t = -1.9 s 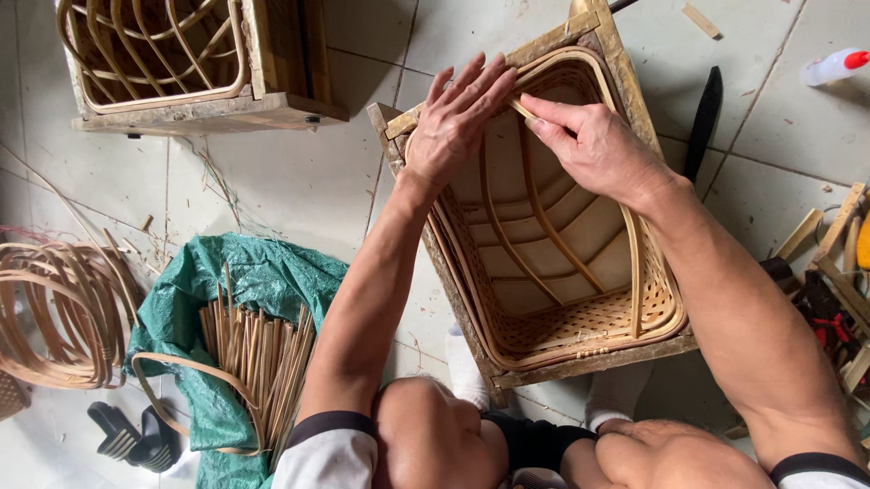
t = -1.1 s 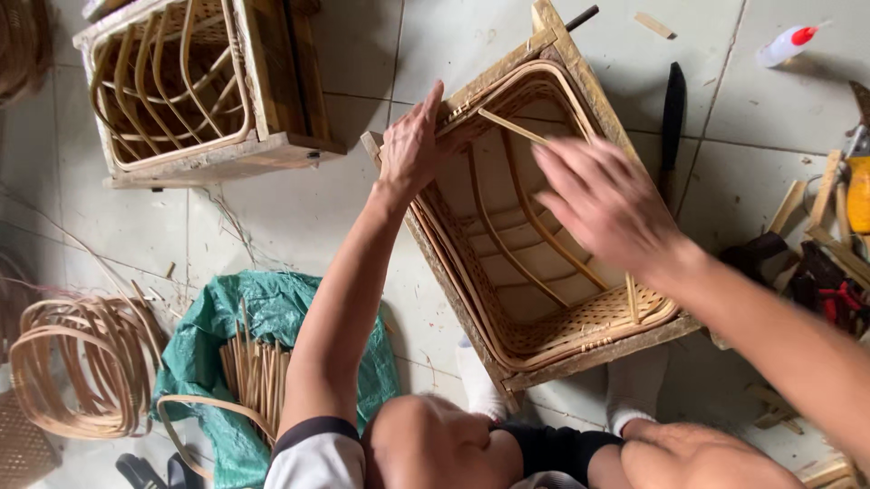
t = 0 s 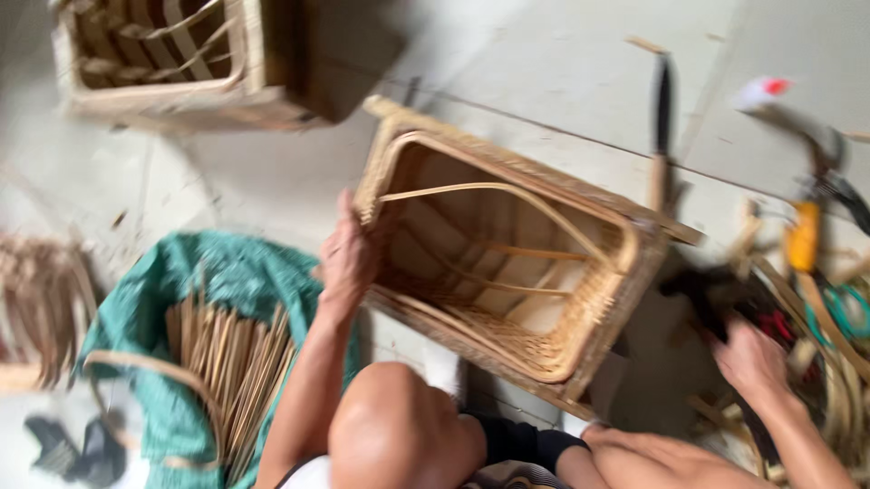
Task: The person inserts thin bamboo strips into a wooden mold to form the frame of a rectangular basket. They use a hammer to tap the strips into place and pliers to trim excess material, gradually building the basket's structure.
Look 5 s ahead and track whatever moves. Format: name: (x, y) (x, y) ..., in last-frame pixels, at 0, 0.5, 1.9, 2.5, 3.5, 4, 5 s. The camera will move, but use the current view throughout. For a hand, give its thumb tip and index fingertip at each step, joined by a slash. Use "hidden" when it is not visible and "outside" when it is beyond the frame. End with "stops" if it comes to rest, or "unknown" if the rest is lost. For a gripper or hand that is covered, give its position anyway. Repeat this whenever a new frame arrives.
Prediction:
arched bamboo strip: (506, 189) (499, 172) stops
dark hammer: (718, 333) (655, 219) (418, 127) (435, 114) (380, 341) (712, 290) (729, 298)
left hand: (375, 225)/(344, 193) (379, 220)/(332, 181) (395, 223)/(368, 212) (391, 217)/(365, 206) (391, 236)/(372, 246) (486, 329)/(483, 276) (401, 289)/(399, 278)
right hand: (710, 340)/(723, 326) (672, 262)/(663, 256) (429, 139)/(420, 107) (450, 140)/(449, 133) (408, 362)/(384, 323) (711, 320)/(714, 286) (730, 310)/(747, 300)

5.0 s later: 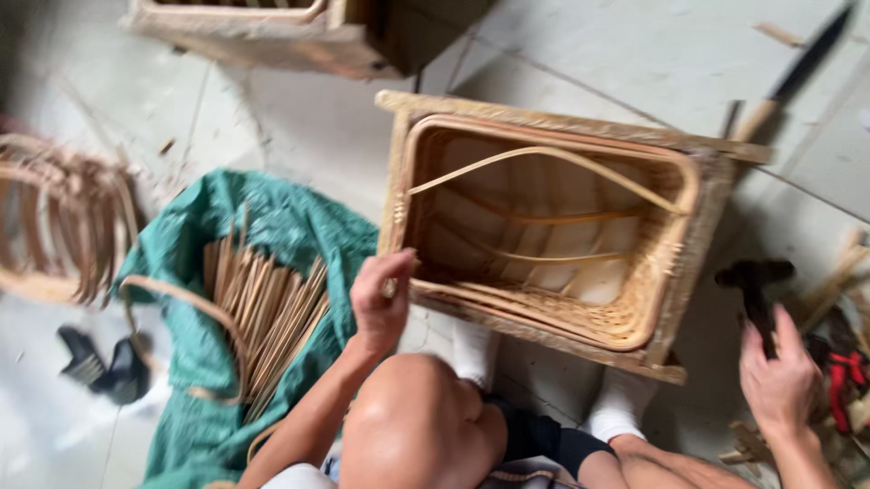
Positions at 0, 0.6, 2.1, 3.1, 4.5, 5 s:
dark hammer: (760, 312) (695, 356) stops
red-handled pliers: (843, 369) (843, 369) hidden (448, 259) (439, 199) (436, 200)
left hand: (410, 265)/(409, 253) (396, 296)/(402, 313) (392, 281)/(398, 303) (393, 267)/(390, 299) (389, 208)/(331, 173) (386, 211)/(341, 176)
right hand: (759, 326)/(779, 317) (747, 339)/(762, 326) unknown

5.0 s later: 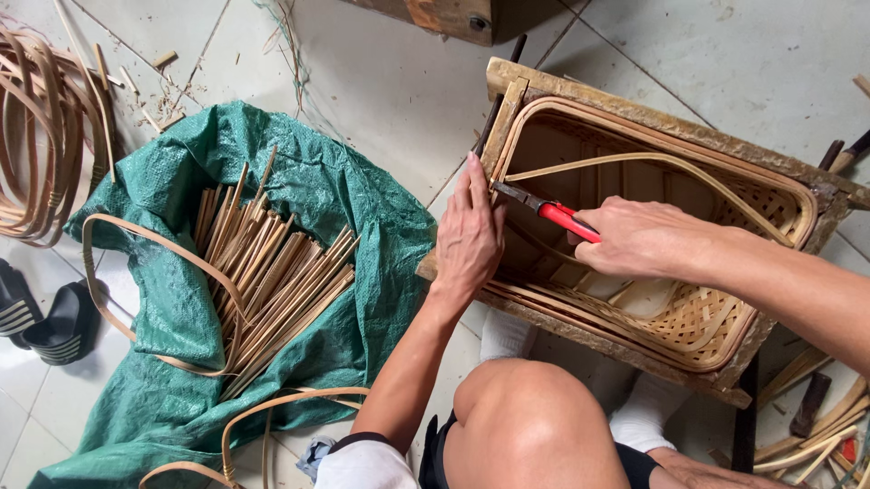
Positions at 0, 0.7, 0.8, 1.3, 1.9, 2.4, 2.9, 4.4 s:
red-handled pliers: (546, 209) (546, 219) (542, 220) (667, 259) (520, 223) (545, 149) outside (808, 386)
black-bladed knife: (851, 152) (851, 152) (851, 152) (851, 152) (851, 152) (851, 152) (851, 152) (707, 116)
left hand: (499, 211)/(469, 162) (477, 243)/(490, 201) (477, 242)/(488, 201) (488, 210)/(438, 163) (475, 213)/(452, 183) (479, 216)/(453, 197) (488, 201)/(470, 174) (505, 179)/(532, 125)
right hand: (591, 247)/(598, 248) (587, 258)/(595, 244) (580, 259)/(592, 243) (659, 321)/(680, 301) (529, 250)/(561, 257) (539, 173)/(585, 200) (857, 338)/outside (725, 191)/(721, 132)

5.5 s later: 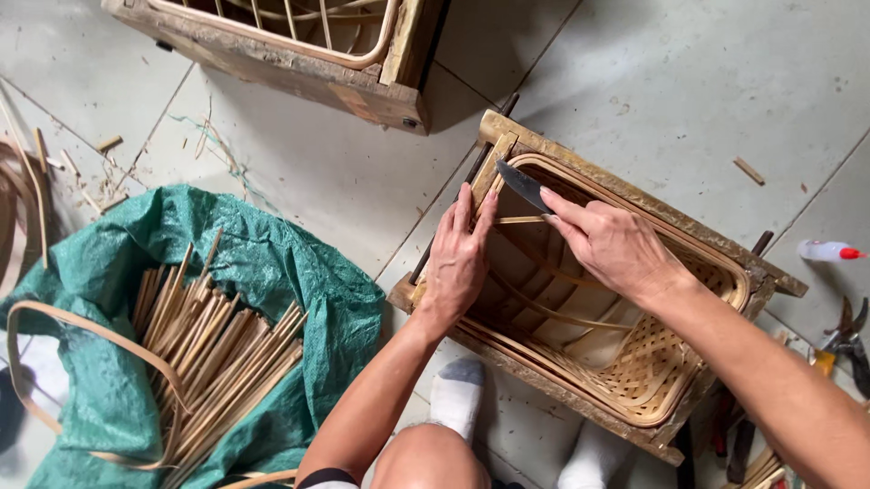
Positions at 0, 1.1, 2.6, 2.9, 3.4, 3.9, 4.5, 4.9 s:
black-bladed knife: (533, 193) (545, 187) (848, 310) (789, 399) (784, 392) (791, 341) stops
left hand: (471, 240)/(490, 190) (472, 233)/(483, 190) (470, 271)/(446, 215) (458, 269)/(447, 223) (555, 258)/(555, 217) (708, 265)/(665, 208) (616, 220)/(626, 166) (608, 228)/(632, 179)
right hand: (552, 220)/(542, 188) (559, 218)/(551, 184) (804, 340)/(840, 321) (764, 402)/(796, 394) (757, 393)/(793, 383) (797, 348)/(834, 334) (674, 266)/(672, 254) (671, 253)/(635, 257)

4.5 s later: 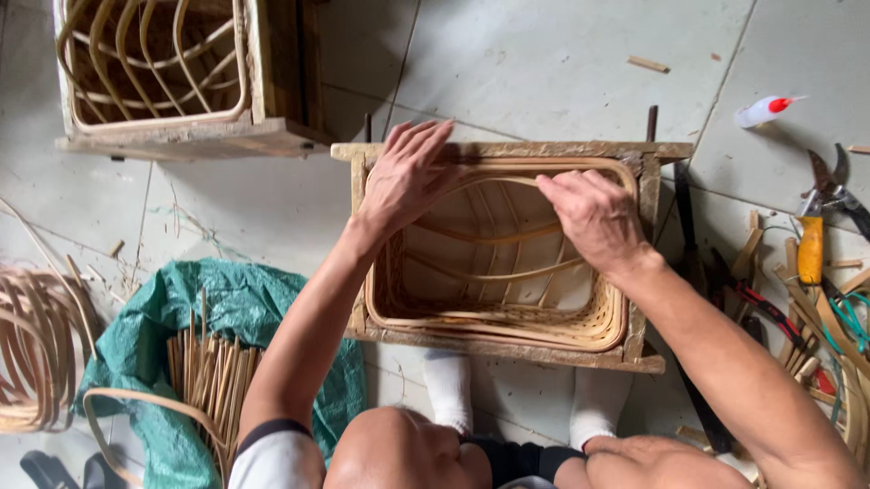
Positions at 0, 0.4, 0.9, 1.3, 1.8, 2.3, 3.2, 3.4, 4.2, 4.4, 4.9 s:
dark hammer: (699, 405) (699, 405) (699, 405) (699, 405) (699, 405) (699, 405) (699, 405) (699, 405) (512, 206) (365, 176) (621, 174)
left hand: (463, 168)/(446, 116) (479, 175)/(475, 122) (472, 171)/(466, 126) (463, 155)/(469, 126) (412, 162)/(417, 165) (415, 164)/(420, 160) (533, 197)/(489, 144) (536, 192)/(490, 145) (522, 155)/(516, 141) (517, 162)/(513, 150) (547, 184)/(509, 139)
right hand: (546, 185)/(539, 175) (516, 178)/(506, 192) (520, 160)/(509, 175) (518, 161)/(506, 173) (520, 159)/(509, 171) (522, 166)/(509, 178) (752, 194)/(744, 193) (711, 304)/(718, 299) (565, 237)/(544, 194) (409, 183)/(393, 148) (648, 219)/(656, 180)

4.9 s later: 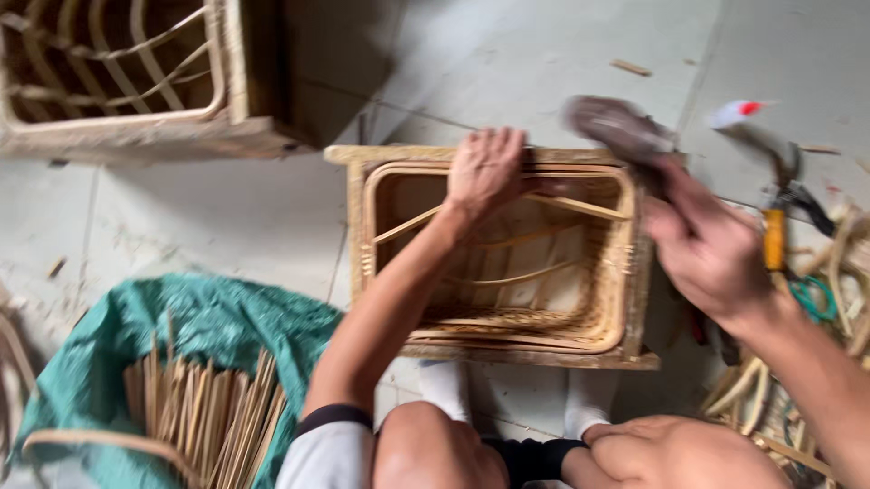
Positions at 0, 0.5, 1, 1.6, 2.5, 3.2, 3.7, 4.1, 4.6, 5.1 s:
dark hammer: (652, 174) (653, 369) stops
arched bamboo strip: hidden hidden hidden outside (553, 266) (387, 268) (480, 231) stops
short bamboo strip: hidden hidden hidden hidden hidden hidden hidden (797, 320) (759, 294) (783, 277)
left hand: (552, 186)/(513, 143) (536, 157)/(524, 146) (484, 375)/(483, 307) (480, 356)/(469, 302) (361, 283)/(333, 262) (374, 286)/(369, 259) (371, 290)/(314, 268) (490, 360)/(504, 294) (482, 352)/(500, 303) (486, 357)/(492, 302)
right hand: (667, 218)/(675, 180) (649, 382)/(663, 365) (770, 304)/(787, 298) outside (369, 248)/(348, 235) (395, 274)/(379, 265) (598, 254)/(606, 225) (736, 368)/(749, 374) (738, 298)/(745, 291) (783, 333)/(797, 324)

